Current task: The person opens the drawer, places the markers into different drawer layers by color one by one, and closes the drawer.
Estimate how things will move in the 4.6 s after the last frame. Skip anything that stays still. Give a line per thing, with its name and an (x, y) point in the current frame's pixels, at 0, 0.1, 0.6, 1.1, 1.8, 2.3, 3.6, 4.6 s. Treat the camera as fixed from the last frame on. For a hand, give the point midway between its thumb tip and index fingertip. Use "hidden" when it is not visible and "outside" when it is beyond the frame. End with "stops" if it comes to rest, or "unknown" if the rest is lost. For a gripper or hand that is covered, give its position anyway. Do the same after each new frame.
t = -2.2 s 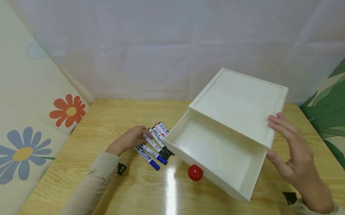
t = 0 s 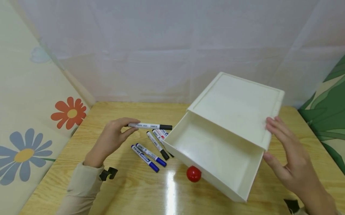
white marker with black cap: (150, 126) (150, 125) (152, 120) (160, 119) (184, 137) (194, 145) (204, 155) (206, 158)
left hand: (141, 128) (140, 127) (140, 122) (147, 121) (165, 135) (173, 138) (191, 146) (192, 146)

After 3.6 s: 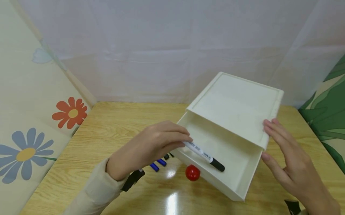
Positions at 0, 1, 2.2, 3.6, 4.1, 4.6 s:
white marker with black cap: (203, 154) (205, 158) (200, 162) stops
left hand: (189, 145) (191, 145) (168, 129) (155, 129) stops

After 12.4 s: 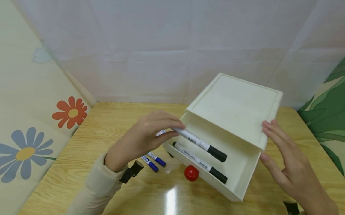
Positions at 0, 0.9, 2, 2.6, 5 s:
white marker with black cap: (199, 143) (209, 151) (200, 155) stops
left hand: (183, 135) (196, 140) (194, 138) (181, 130) (160, 130)

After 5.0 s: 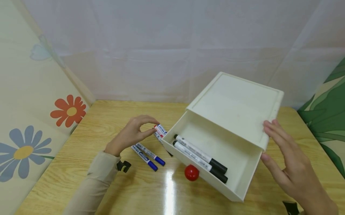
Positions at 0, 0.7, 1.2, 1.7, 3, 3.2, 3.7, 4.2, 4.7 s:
black-capped marker with red label mark: (161, 140) (161, 140) (161, 140) (161, 140) (160, 145) (160, 145) (157, 143) (154, 134) (150, 126)
left hand: (160, 129) (158, 130) (159, 133) (159, 135) (157, 141) (156, 141) (154, 139) (149, 132) (142, 124)

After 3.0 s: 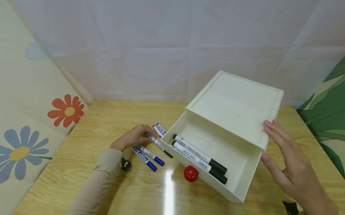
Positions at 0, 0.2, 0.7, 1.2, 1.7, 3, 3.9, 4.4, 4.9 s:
black-capped marker with red label mark: (159, 145) (159, 145) (156, 143) (153, 134) (148, 126) (155, 115) (188, 131) (202, 141) (207, 145)
left hand: (156, 141) (155, 141) (153, 139) (147, 132) (141, 124) (143, 114) (173, 126) (186, 132) (194, 135)

